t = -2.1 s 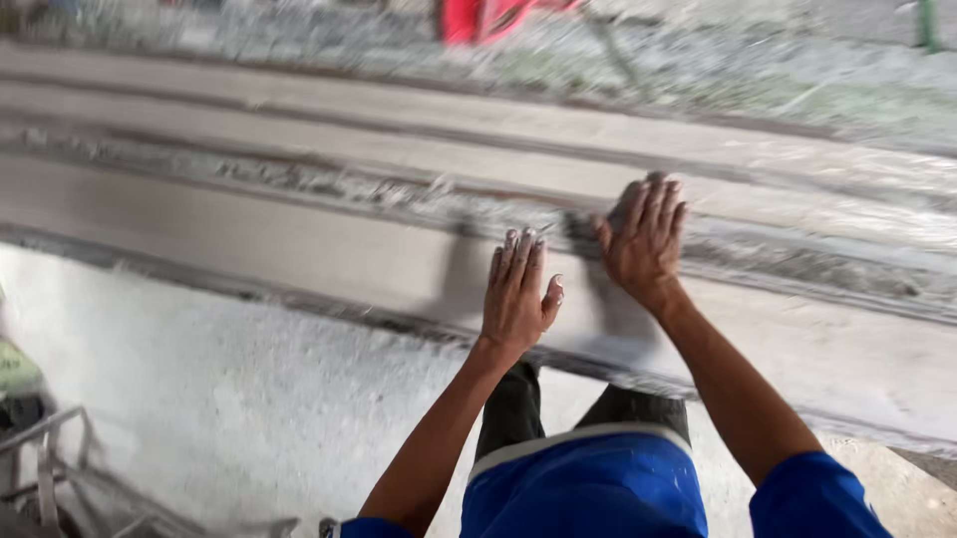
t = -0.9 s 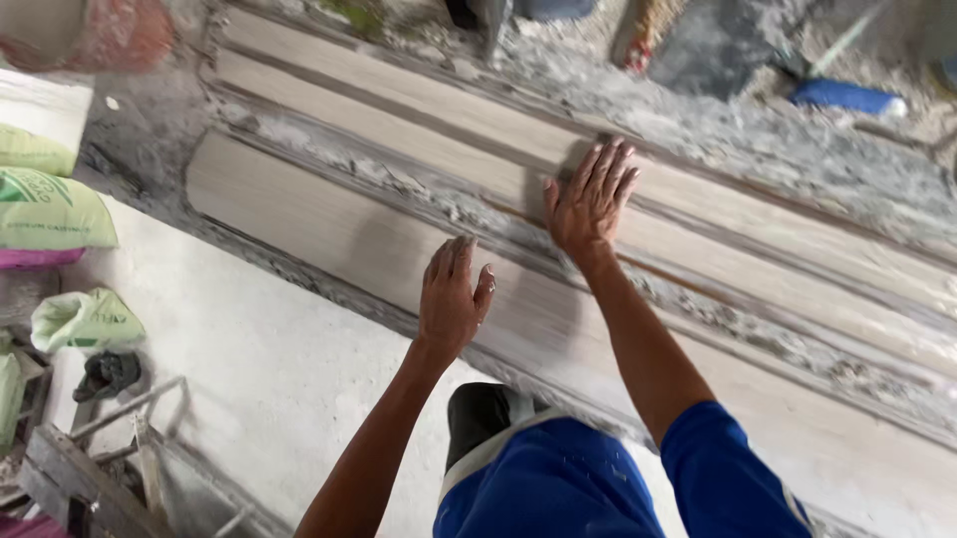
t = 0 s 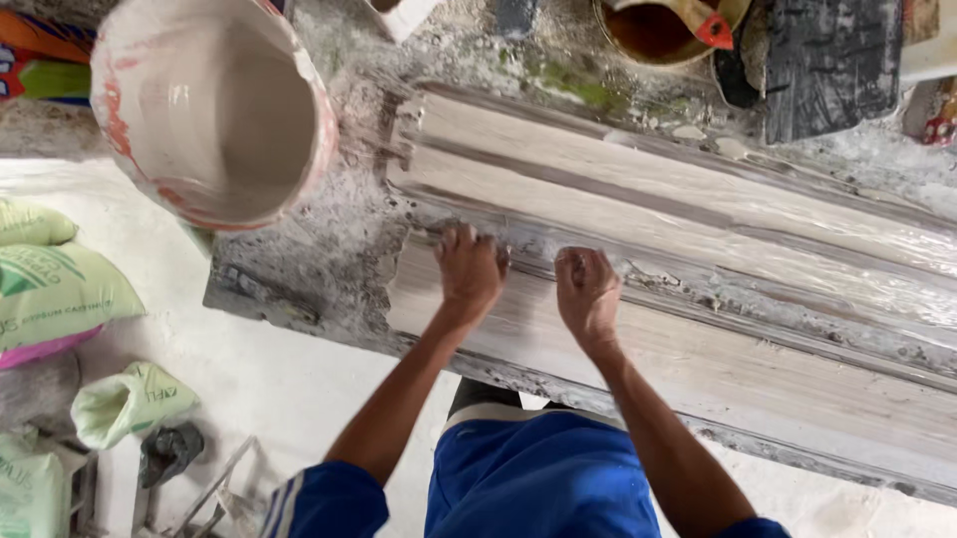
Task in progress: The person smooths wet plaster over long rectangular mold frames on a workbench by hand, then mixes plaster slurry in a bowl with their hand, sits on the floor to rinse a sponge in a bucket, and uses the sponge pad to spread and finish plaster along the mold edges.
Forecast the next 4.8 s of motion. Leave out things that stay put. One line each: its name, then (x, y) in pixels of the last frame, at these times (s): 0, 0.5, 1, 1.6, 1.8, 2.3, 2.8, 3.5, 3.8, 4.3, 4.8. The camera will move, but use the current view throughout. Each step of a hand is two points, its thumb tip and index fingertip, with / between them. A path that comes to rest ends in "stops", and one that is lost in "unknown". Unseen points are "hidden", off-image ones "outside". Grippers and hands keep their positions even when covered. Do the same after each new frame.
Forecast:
left hand: (504, 262)/(488, 243) (554, 229)/(558, 235) (532, 246)/(517, 204) (518, 199)/(509, 146) (482, 179)/(470, 127) (446, 156)/(439, 110) (575, 243)/(581, 199) (631, 234)/(636, 186) (618, 234)/(618, 186) (545, 197)/(527, 147) (456, 161)/(432, 117)
right hand: (565, 256)/(570, 259) (591, 263)/(585, 272) (643, 243)/(659, 266) (585, 217)/(623, 182) (540, 206)/(577, 168) (483, 217)/(512, 173) (616, 255)/(644, 219) (673, 248)/(717, 208) (767, 268)/(812, 233) (778, 249)/(833, 217) (566, 259)/(607, 220)

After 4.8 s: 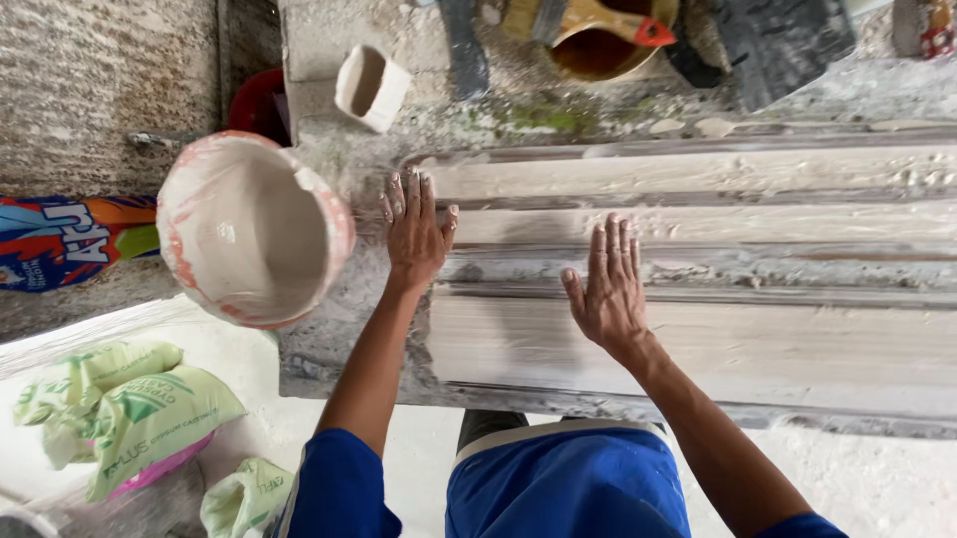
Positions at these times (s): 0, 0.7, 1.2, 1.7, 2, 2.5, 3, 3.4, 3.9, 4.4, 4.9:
left hand: (452, 212)/(423, 180) (249, 304)/(236, 289) outside outside outside outside (87, 355)/(64, 332) outside outside outside outside
right hand: (567, 273)/(599, 226) (396, 273)/(397, 247) (172, 340)/(180, 318) outside outside outside outside outside outside outside outside

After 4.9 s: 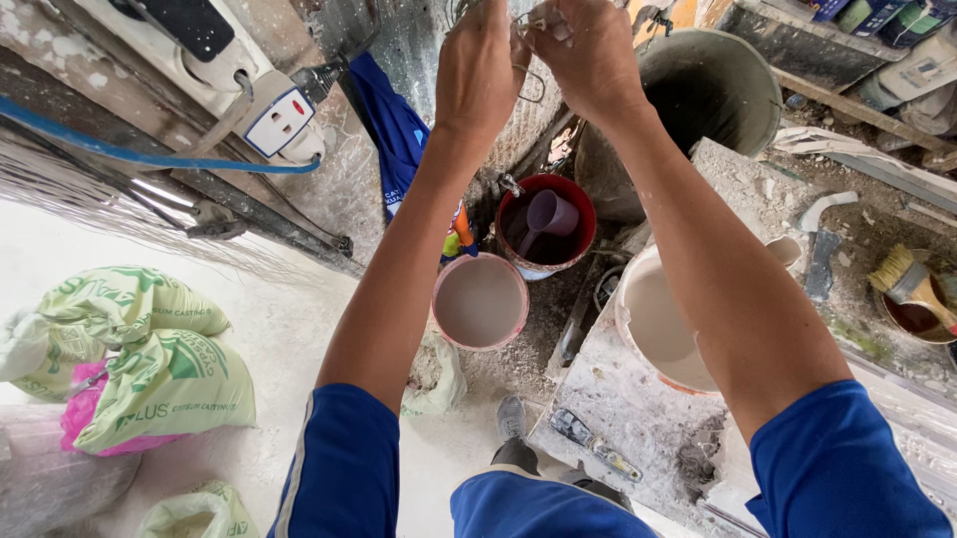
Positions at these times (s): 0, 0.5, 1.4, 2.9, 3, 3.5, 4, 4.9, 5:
thin wire loops: (528, 72) (531, 154) (716, 454) (740, 375) (766, 431) (792, 434) (744, 377) (743, 357) (753, 366)
left hand: (531, 28)/outside (524, 137)/(524, 121) (728, 462)/(725, 449) (749, 382)/(745, 372) (768, 409)/(772, 404) (800, 432)/(806, 415) (751, 368)/(737, 359) (749, 351)/(736, 341) (763, 363)/(752, 357)
right hand: (534, 30)/(537, 25) (556, 124)/(561, 135) (722, 461)/(726, 446) (732, 338)/(724, 320) (756, 359)/(741, 341) (778, 372)/(779, 371) (738, 361)/(726, 329) (747, 335)/(755, 318) (768, 343)/(773, 354)

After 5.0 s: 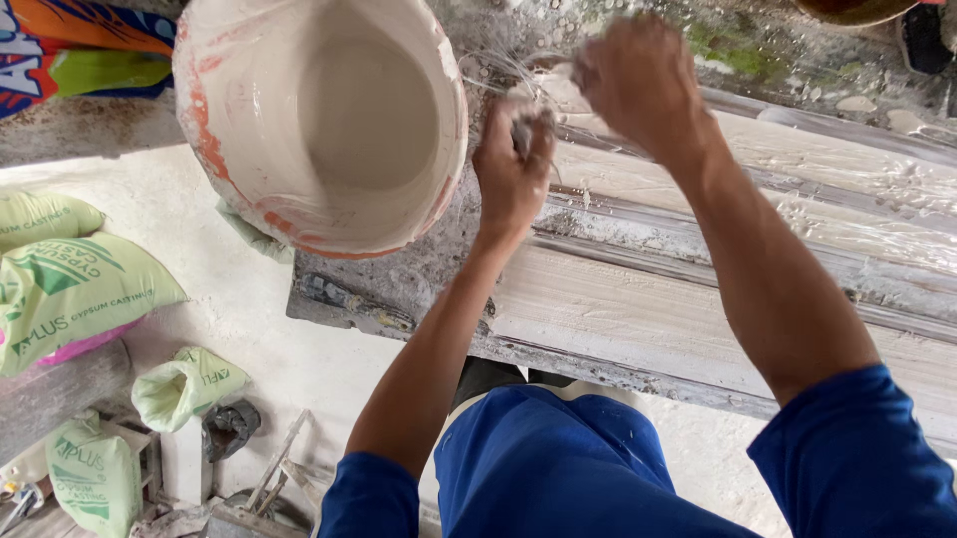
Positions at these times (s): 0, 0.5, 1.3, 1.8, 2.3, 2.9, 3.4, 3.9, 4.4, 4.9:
thin wire loops: (535, 131) (548, 219) (510, 208) (505, 240) (465, 203) (502, 159) (510, 159) (506, 152) stops
left hand: (547, 122)/(538, 115) (562, 218)/(554, 206) (526, 206)/(517, 201) (520, 234)/(511, 226) (465, 199)/(458, 194) (499, 164)/(468, 142) (527, 170)/(465, 127) (522, 165)/(478, 140) (514, 167)/(493, 150) (510, 165)/(488, 146)
right hand: (582, 77)/(601, 91) (575, 181)/(562, 165) (536, 159)/(530, 149) (518, 183)/(500, 142) (489, 181)/(475, 156) (563, 190)/(570, 179) (596, 182)/(602, 178) (542, 189)/(541, 174) (507, 104)/(491, 105) (522, 85)/(518, 78)

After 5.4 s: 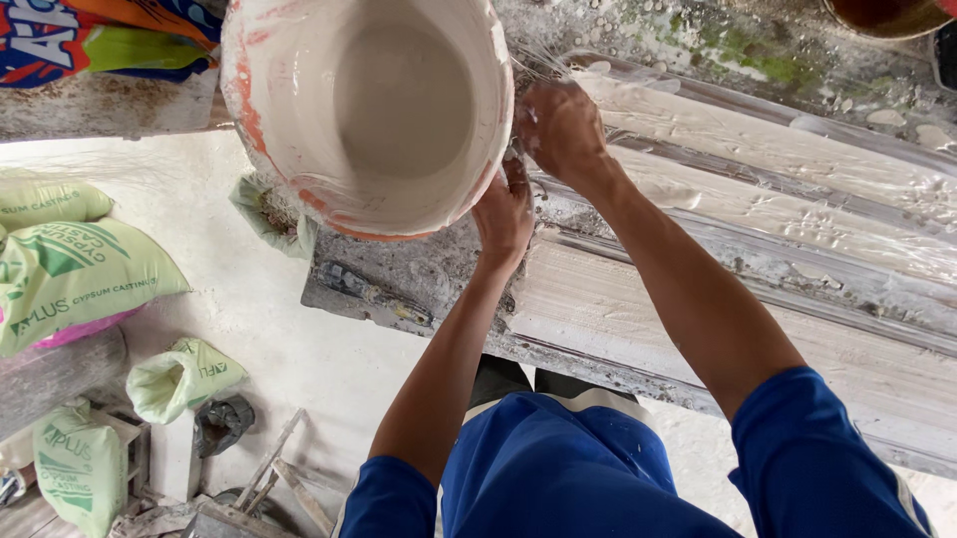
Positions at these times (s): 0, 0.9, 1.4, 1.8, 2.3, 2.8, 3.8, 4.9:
thin wire loops: (519, 142) (530, 131) (538, 133) (558, 138) (558, 135) (552, 111) (554, 88) (566, 86)
left hand: (514, 160)/(501, 142) (514, 120)/(516, 114) (513, 130)/(514, 127) (560, 159)/(536, 134) (564, 156)/(533, 108) (559, 126)/(561, 112) (549, 98)/(527, 78) (580, 102)/(527, 53)
right hand: (528, 120)/(526, 114) (542, 131)/(530, 117) (573, 121)/(564, 123) (610, 166)/(618, 163) (605, 171)/(620, 132) (576, 106)/(588, 88) (614, 110)/(625, 90) (632, 171)/(644, 124)

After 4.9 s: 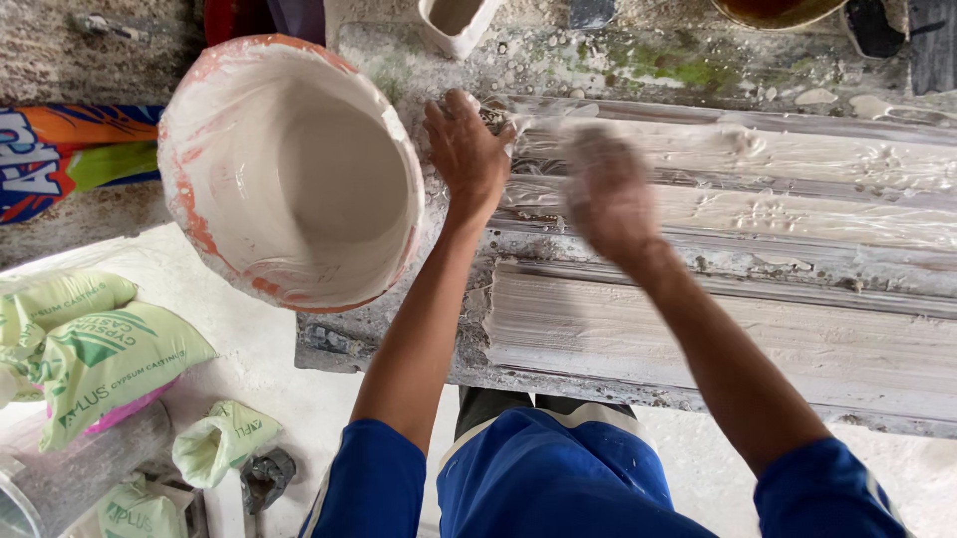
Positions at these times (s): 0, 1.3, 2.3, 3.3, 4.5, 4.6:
dark gray plaster-stained scraper: (935, 48) (935, 48) (864, 92) (544, 109) outside outside
left hand: (513, 127)/(453, 93) (490, 210)/(472, 178) (648, 359)/(647, 334) (602, 175)/(558, 139) outside outside
right hand: (572, 184)/(574, 138) (600, 172)/(604, 169) (882, 216)/(902, 198) (617, 130)/(586, 102) outside outside

